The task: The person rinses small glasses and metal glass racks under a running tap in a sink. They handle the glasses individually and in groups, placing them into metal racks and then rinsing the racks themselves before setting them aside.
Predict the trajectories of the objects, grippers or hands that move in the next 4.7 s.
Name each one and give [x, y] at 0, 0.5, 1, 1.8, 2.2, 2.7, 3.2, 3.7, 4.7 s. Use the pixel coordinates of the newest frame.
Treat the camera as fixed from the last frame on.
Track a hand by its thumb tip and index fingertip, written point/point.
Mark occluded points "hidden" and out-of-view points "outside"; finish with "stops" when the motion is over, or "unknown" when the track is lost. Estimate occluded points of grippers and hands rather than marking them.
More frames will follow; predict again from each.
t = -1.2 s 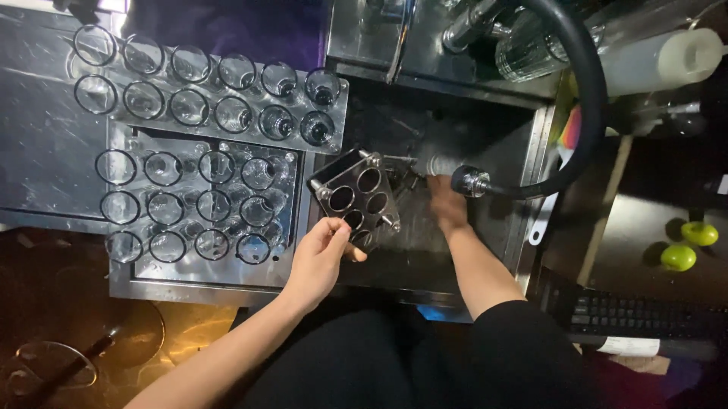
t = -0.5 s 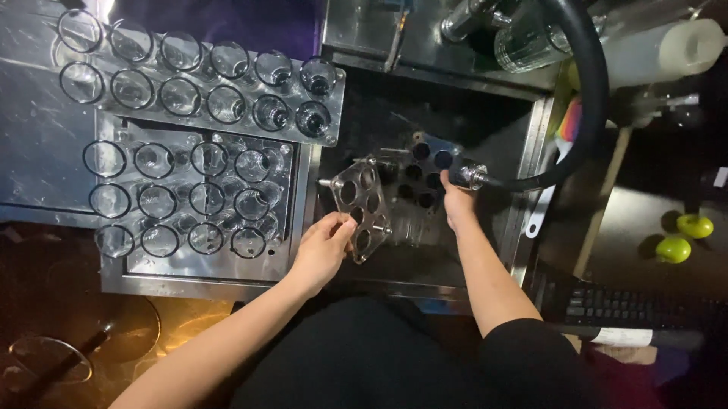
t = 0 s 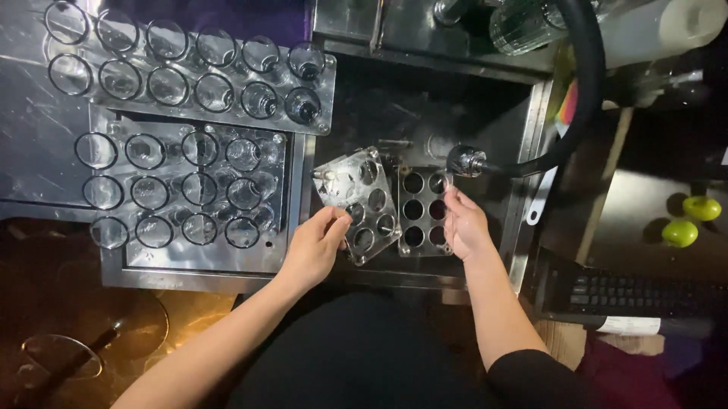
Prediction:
six-hole glass rack: [358, 204] [366, 241] [392, 190] [403, 143] [397, 147] [396, 154] [407, 150] [407, 146] [393, 132]
six-hole glass rack: [425, 211] [429, 229] [425, 227] [424, 197] [398, 212] [393, 213] [401, 208] [405, 204] [388, 178]
black flexible faucet hose: [590, 80] [590, 80] [590, 80] [590, 80] [576, 72] [527, 71] [531, 67] [529, 73] [538, 73]
left hand: [345, 221]/[351, 226] [344, 233]/[344, 239] [358, 244]/[325, 161] [394, 178]/[363, 155] [374, 159]/[344, 155] [361, 152]/[351, 155] [373, 147]/[366, 145] [380, 146]/[361, 143] [371, 131]/[349, 121]
right hand: [447, 189]/[442, 186] [450, 202]/[435, 199] [444, 208]/[430, 201] [441, 199]/[419, 193] [524, 195]/[507, 180] [469, 90]/[471, 66] [462, 38]/[487, 5] [519, 171]/[453, 169] [517, 200]/[459, 226]

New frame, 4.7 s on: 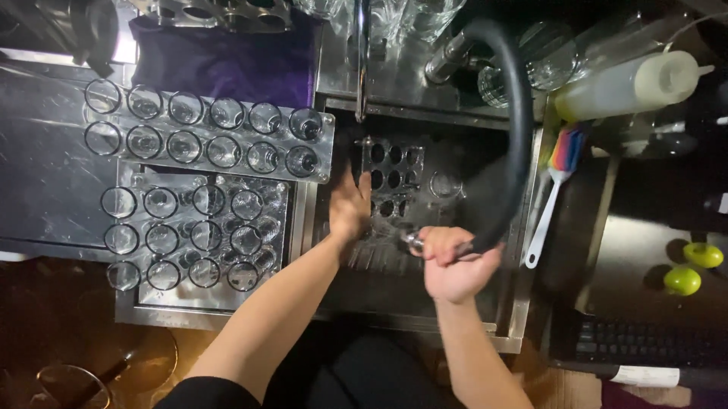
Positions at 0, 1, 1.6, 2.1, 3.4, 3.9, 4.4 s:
six-hole glass rack: [392, 173] [398, 214] [392, 219] [417, 267] hidden hidden hidden
black flexible faucet hose: [520, 123] [525, 118] [525, 118] [560, 114] [563, 106] [574, 102] [568, 102]
left hand: [371, 172]/[351, 163] [378, 235]/[362, 195] [376, 237]/[359, 197] [410, 293]/[407, 247] unknown
right hand: [506, 242]/[451, 267] [460, 105]/[490, 73] [568, 197]/[478, 149] [543, 198]/[532, 192] [539, 200]/[530, 189] [548, 211]/[549, 215] [550, 207]/[533, 200]

